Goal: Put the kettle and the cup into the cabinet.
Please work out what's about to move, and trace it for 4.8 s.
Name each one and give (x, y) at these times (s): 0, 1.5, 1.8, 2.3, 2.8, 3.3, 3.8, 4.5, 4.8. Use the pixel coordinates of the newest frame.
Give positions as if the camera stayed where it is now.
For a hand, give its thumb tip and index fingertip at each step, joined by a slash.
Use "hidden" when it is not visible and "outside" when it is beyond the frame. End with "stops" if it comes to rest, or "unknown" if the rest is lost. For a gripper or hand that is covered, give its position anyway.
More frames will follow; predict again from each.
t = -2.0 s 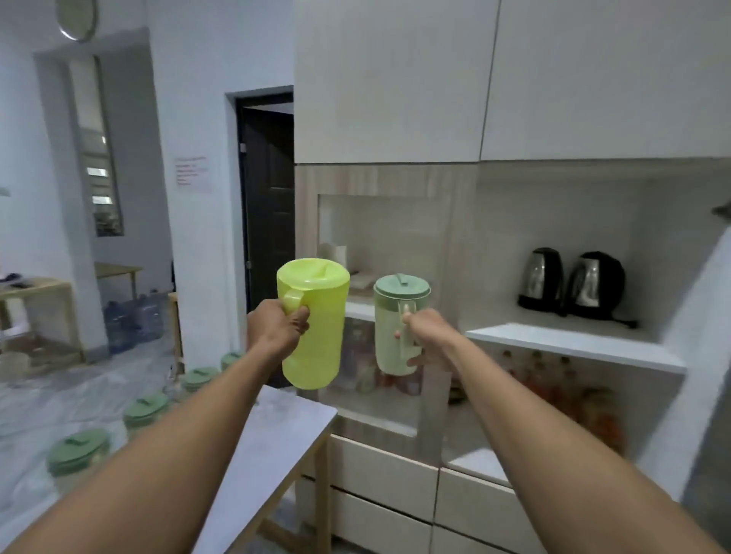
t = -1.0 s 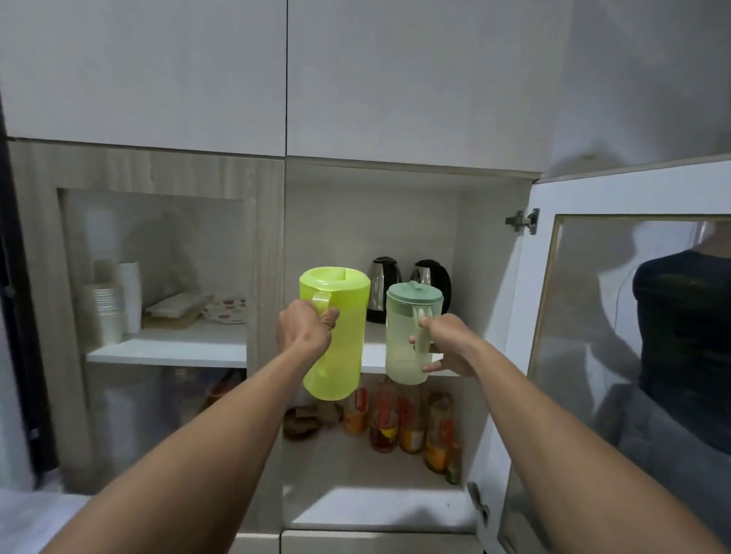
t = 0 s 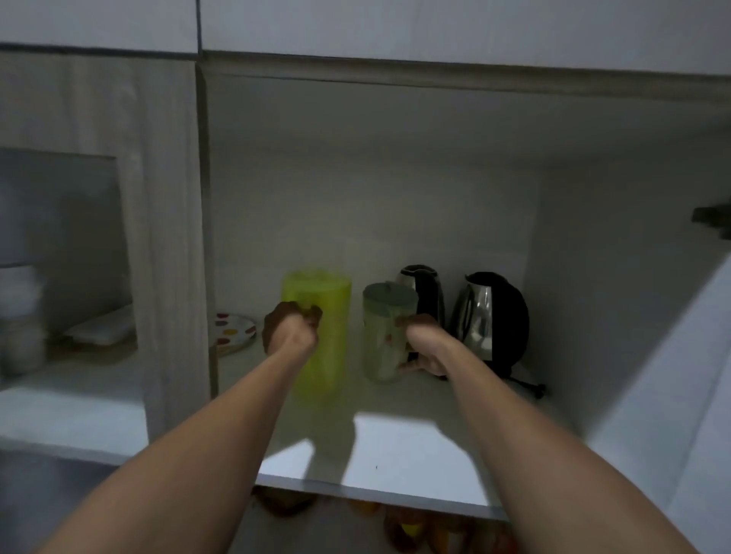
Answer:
yellow-green plastic pitcher: (318, 334) (313, 304) stops
clear jug with green lid: (388, 331) (364, 315) stops
left hand: (312, 314)/(304, 322) (322, 282)/(278, 280) (349, 296)/(325, 290) (22, 395)/(33, 354) unknown
right hand: (396, 323)/(383, 329) (375, 297)/(376, 305) (388, 308)/(393, 315) (208, 357)/(268, 334) unknown

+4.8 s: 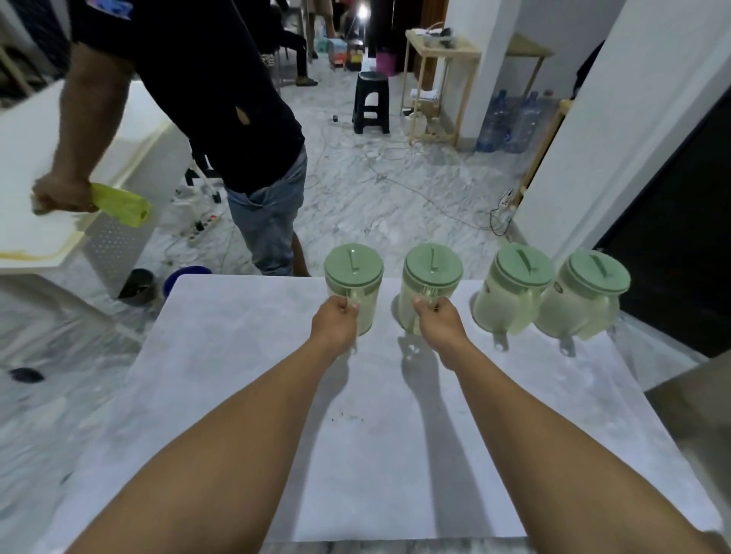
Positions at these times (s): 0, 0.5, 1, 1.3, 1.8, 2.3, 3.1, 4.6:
clear jug with green lid: (353, 287) (347, 284) (470, 510) hidden hidden hidden hidden hidden
clear jug with green lid: (428, 287) (459, 298) outside hidden hidden hidden hidden hidden
left hand: (352, 301)/(353, 309) (353, 281)/(353, 295) (521, 425)/(488, 441) unknown
right hand: (417, 296)/(421, 304) (452, 300)/(451, 316) outside unknown

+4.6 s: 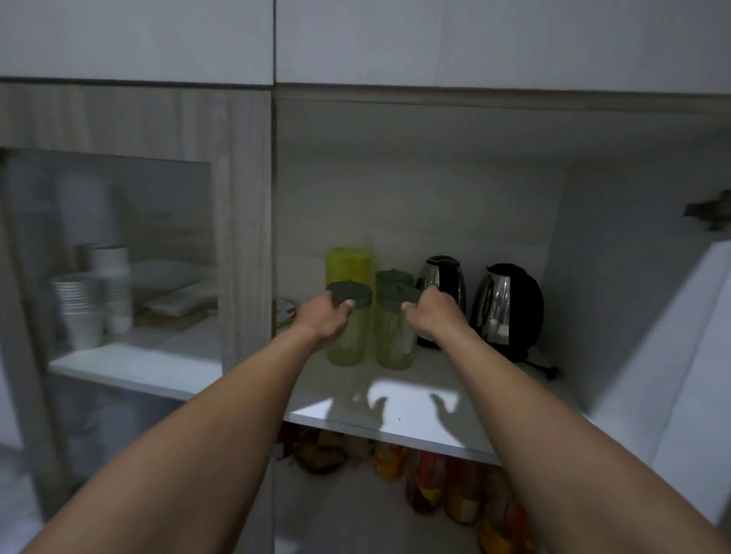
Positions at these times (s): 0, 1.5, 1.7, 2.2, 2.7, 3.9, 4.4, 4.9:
clear jug with green lid: outside outside outside outside outside outside (144, 457) (434, 542)
left hand: (349, 297)/(337, 304) outside outside outside outside outside outside outside
right hand: (406, 301)/(426, 302) outside outside outside outside outside outside/(44, 506) outside

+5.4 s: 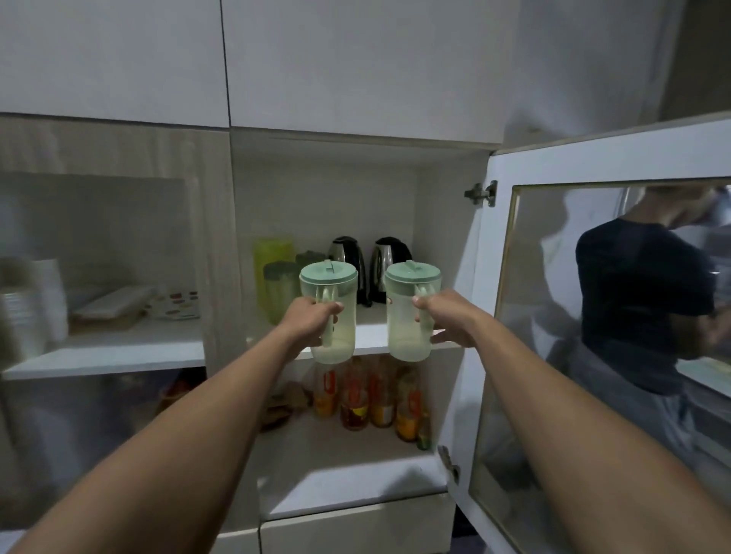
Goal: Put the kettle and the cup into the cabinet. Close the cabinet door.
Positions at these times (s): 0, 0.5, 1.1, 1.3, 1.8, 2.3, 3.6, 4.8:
clear jug with green lid: (329, 311) (358, 290) (368, 283) (368, 282) (362, 280) stops
clear jug with green lid: (411, 311) (410, 296) (404, 285) (403, 283) (401, 291) stops
glass-paneled cabinet door: (594, 337) (594, 337) (594, 337) (594, 337) (594, 337) (594, 337) (593, 336) (384, 315)
left hand: (341, 305)/(337, 314) (365, 285)/(361, 291) (373, 282)/(369, 290) (372, 279)/(368, 288) (373, 280)/(365, 286) (415, 238)/(408, 238) outside (241, 141)/(237, 81)
right hand: (414, 299)/(417, 303) (412, 287)/(416, 291) (405, 279)/(404, 286) (408, 279)/(403, 284) (410, 280)/(417, 282) (460, 242)/(469, 238) outside (328, 169)/(347, 129)

